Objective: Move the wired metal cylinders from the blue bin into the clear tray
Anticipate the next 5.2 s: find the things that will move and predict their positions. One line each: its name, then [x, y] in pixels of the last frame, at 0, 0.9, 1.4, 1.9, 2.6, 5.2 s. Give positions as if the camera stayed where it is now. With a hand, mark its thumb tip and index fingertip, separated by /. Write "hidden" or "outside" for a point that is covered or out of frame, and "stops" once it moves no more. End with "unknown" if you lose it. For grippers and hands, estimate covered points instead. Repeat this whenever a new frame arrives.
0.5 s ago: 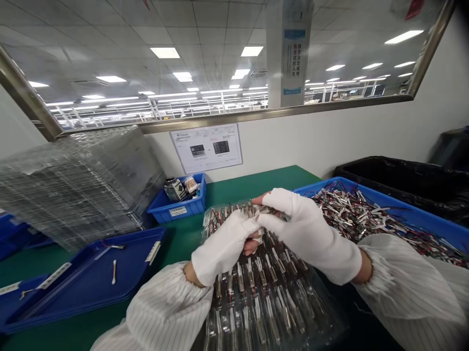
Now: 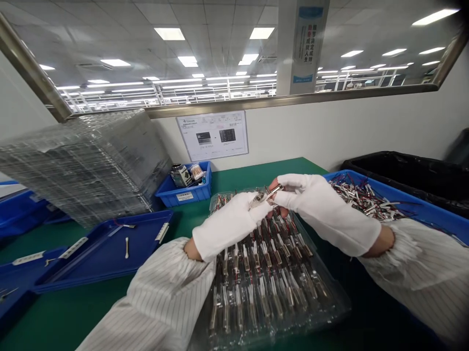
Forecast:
small bunch of wired metal cylinders: [258, 200] [215, 173] [216, 175] [219, 177] [264, 221] hidden
wired metal cylinder: [273, 192] [260, 196] [237, 256] [214, 315] [214, 315] hidden
left hand: [271, 207]/[265, 220] [231, 177]/[238, 186] [235, 178]/[240, 188] [237, 184]/[242, 191] [270, 223]/[266, 232] [335, 223]/[320, 194]
right hand: [274, 197]/[269, 193] [270, 202]/[263, 204] [224, 330]/outside [242, 334]/[228, 329] [269, 223]/[263, 229] unknown

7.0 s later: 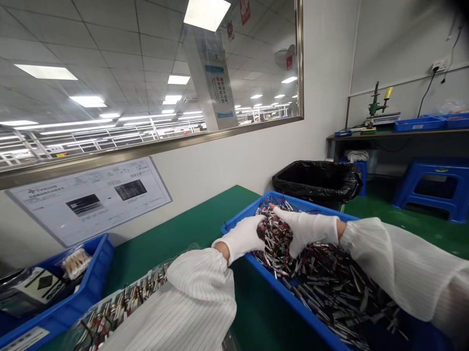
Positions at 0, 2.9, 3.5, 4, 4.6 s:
large bunch of wired metal cylinders: [273, 232] [286, 196] [274, 202] [252, 200] [252, 227]
left hand: [264, 245]/[270, 227] [282, 170]/[285, 177] [275, 175]/[277, 180] [258, 171]/[265, 181] unknown

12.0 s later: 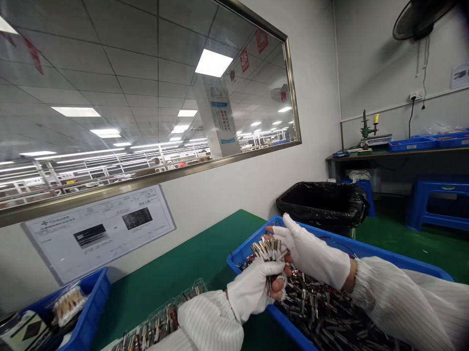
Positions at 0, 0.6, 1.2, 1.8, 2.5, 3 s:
large bunch of wired metal cylinders: [270, 257] [276, 262] [276, 263] [274, 259] [275, 259] [261, 246]
left hand: [283, 265]/[289, 260] [291, 277]/[297, 272] [293, 279]/[299, 274] [296, 283]/[301, 273] [288, 260]/[287, 263] [271, 243]/[271, 248]
right hand: [285, 216]/[266, 229] [275, 235]/[272, 248] [272, 238]/[266, 244] [271, 261]/[262, 239] [280, 232]/[267, 239] [273, 250]/[267, 234]

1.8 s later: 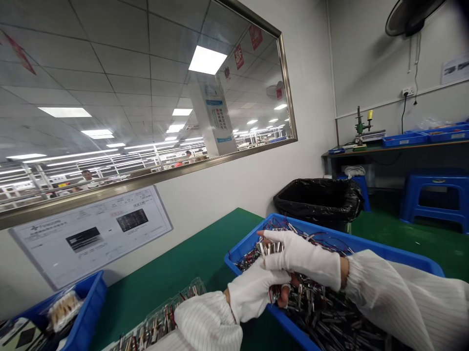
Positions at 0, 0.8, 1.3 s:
large bunch of wired metal cylinders: [271, 256] [272, 256] [257, 244]
left hand: [293, 279]/[298, 269] [284, 257]/[284, 259] [268, 241]/[268, 245]
right hand: [268, 258]/[259, 237] [276, 229]/[264, 237] [270, 247]/[263, 232]

